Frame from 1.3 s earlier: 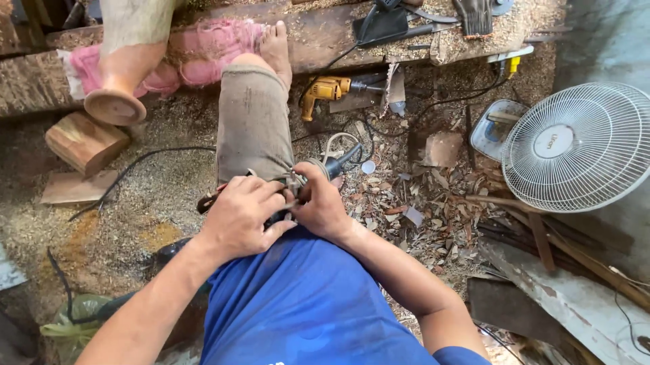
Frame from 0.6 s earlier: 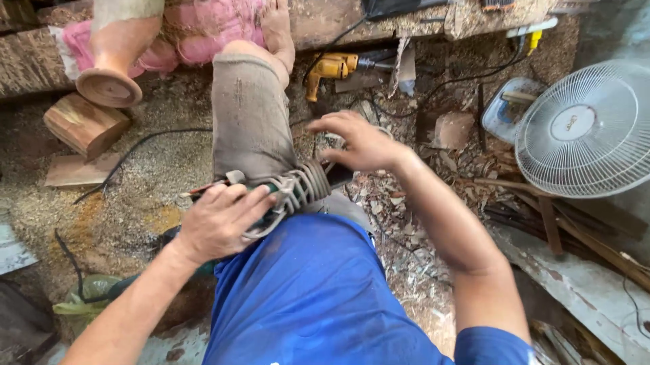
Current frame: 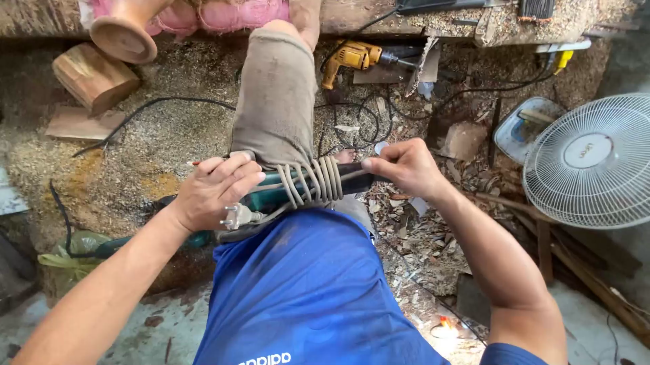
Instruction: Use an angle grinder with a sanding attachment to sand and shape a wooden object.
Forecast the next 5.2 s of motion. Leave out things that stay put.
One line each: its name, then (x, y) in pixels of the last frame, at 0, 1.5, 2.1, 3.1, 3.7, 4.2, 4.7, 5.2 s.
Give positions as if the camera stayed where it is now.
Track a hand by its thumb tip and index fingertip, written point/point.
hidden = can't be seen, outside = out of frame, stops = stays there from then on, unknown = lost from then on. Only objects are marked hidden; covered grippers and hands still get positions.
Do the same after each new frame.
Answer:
green angle grinder wrapped in grey cord: (284, 188) (255, 192) (301, 172) (339, 221) (269, 317) (269, 307) (277, 306) (235, 329)
left hand: (250, 201)/(257, 172) (318, 232)/(329, 190) (304, 198)/(327, 147) (337, 226)/(364, 242) (327, 187)/(338, 179) (342, 185)/(351, 177) (344, 165)/(355, 154) (348, 158)/(350, 147)
right hand: (365, 164)/(379, 175) (442, 209)/(439, 223) (423, 310)/(431, 314) (371, 305)/(355, 299) outside outside outside outside

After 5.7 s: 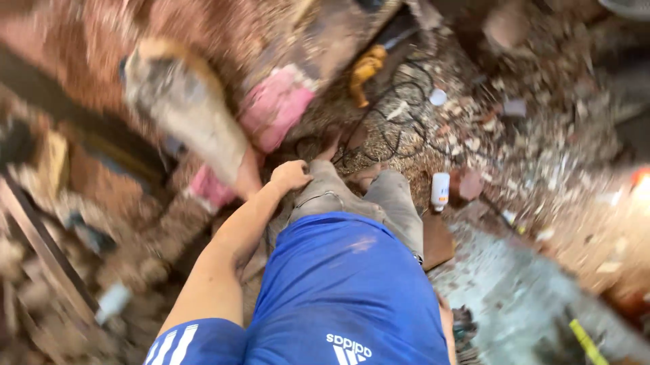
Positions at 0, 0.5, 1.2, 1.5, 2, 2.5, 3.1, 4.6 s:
teal angle grinder with silver head: hidden hidden hidden hidden hidden outside (400, 62) (328, 285)
yellow round sanding disc: hidden hidden hidden hidden hidden outside outside (306, 270)
wooden vase: (188, 112) (188, 112) (170, 108) (171, 100) (212, 140) stops
left hand: (313, 180)/(305, 170) (211, 165)/(207, 164) (221, 186)/(220, 189) (233, 199)/(225, 200) (271, 230)/(270, 230) unknown
right hand: (435, 295)/(436, 290) (506, 143)/(506, 136) (463, 173)/(464, 170) (450, 170)/(451, 168) (398, 64)/(404, 61) (361, 0)/outside (406, 96)/(401, 78) (309, 278)/(311, 274)

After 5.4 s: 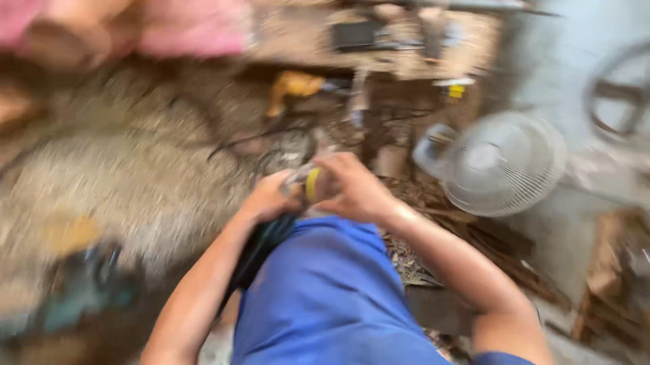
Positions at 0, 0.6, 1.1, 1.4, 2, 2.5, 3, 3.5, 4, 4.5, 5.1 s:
teal angle grinder with silver head: (276, 218) (274, 162) (294, 208) (308, 252) (305, 310) (325, 223) (274, 166) (267, 177) (269, 176) (258, 177) (255, 178)
yellow round sanding disc: (316, 185) outside hidden hidden hidden hidden hidden hidden hidden hidden hidden
sanding drum with green ends: (389, 13) (389, 13) (389, 13) (389, 13) (398, 39) (413, 83) (335, 161) (334, 169) (327, 170) (322, 168) (318, 170)
left hand: (301, 209)/(300, 185) (288, 162)/(297, 153) (302, 202)/(298, 190) (316, 235)/(303, 223) (321, 317)/(295, 303) (349, 216)/(309, 190) (300, 176)/(254, 140) (274, 186)/(251, 152) (273, 187)/(253, 156) (265, 182)/(243, 158) (268, 184)/(239, 160)
right hand: (319, 208)/(317, 159) outside unknown

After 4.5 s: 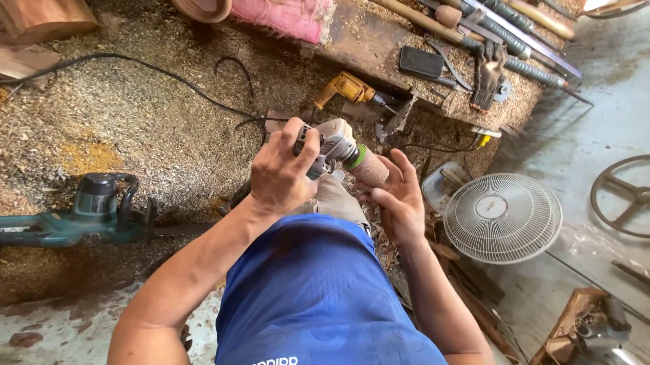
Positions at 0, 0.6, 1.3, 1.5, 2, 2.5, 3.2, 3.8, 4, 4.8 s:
teal angle grinder with silver head: (317, 154) (314, 154) (305, 152) (309, 160) (328, 169) (335, 164) (239, 148) (234, 175) (237, 180) (191, 137)
sanding drum with green ends: (368, 167) (364, 168) (354, 171) (356, 182) (370, 187) (381, 188) (272, 117) (171, 141) (163, 155) (125, 74)
left hand: (317, 161)/(315, 131) (318, 163)/(312, 132) (321, 169)/(305, 135) (324, 182)/(307, 145) (345, 183)/(330, 145) (347, 185)/(332, 146) (290, 155)/(191, 122) (222, 199)/(238, 166) (232, 202)/(238, 171) (187, 142)/(190, 117)
right hand: (387, 184)/(386, 153) (388, 172)/(379, 152) (360, 188)/(367, 161) (355, 192)/(365, 161) (378, 182)/(359, 193) (362, 205)/(382, 168) (282, 184)/(302, 134) (246, 208)/(241, 158) (244, 211)/(233, 158) (248, 174)/(226, 111)

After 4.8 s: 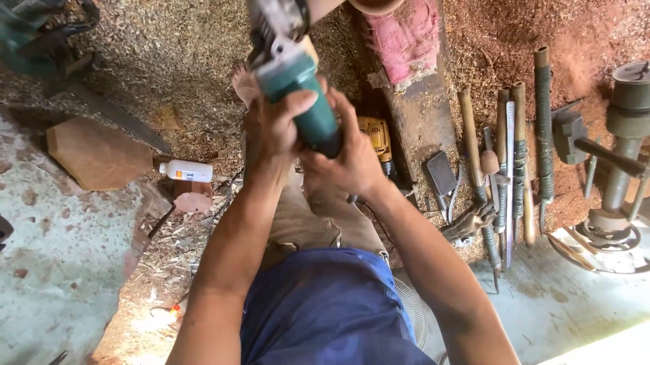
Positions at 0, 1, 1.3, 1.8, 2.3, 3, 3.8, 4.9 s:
teal angle grinder with silver head: (298, 93) (297, 83) (294, 84) (300, 81) (301, 87) (297, 89) (300, 79) (314, 82)
sanding drum with green ends: (323, 7) outside outside outside outside (311, 3) outside outside
left hand: (308, 101)/(315, 77) (300, 87)/(312, 60) (293, 89)/(313, 65) (298, 89)/(319, 63) (301, 91)/(322, 68) (298, 95)/(318, 72) (301, 88)/(323, 64) (317, 92)/(338, 70)
right hand: (313, 158)/(337, 92) (316, 146)/(337, 79) (319, 146)/(337, 78) (322, 146)/(344, 75) (329, 149)/(347, 80) (321, 149)/(343, 85) (318, 144)/(347, 77) (330, 146)/(358, 83)

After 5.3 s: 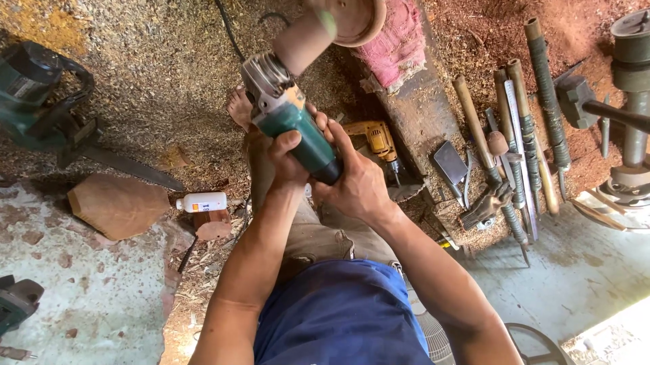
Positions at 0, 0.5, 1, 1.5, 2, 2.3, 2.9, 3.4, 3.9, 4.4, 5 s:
teal angle grinder with silver head: (292, 126) (298, 119) (311, 123) (306, 125) (306, 128) (308, 125) (306, 126) (314, 123) (324, 151) (299, 113) (307, 131)
sanding drum with green ends: (306, 40) (317, 32) (332, 42) (323, 42) (316, 44) (323, 43) (315, 45) (334, 39) (351, 82) (323, 32) (333, 64)
left hand: (295, 138)/(313, 109) (304, 128)/(311, 97) (313, 137)/(329, 109) (311, 140)/(326, 110) (308, 143)/(324, 112) (311, 140)/(327, 109) (308, 140)/(323, 109) (320, 139)/(335, 105) (328, 162)/(343, 132) (304, 133)/(321, 100) (310, 149)/(323, 114)
right hand: (321, 182)/(335, 118) (319, 181)/(340, 115) (331, 183)/(352, 121) (330, 182)/(349, 120) (330, 185)/(348, 121) (332, 183)/(349, 120) (332, 182)/(348, 119) (332, 181)/(358, 117) (332, 196)/(361, 143) (313, 172)/(343, 111) (316, 181)/(348, 132)

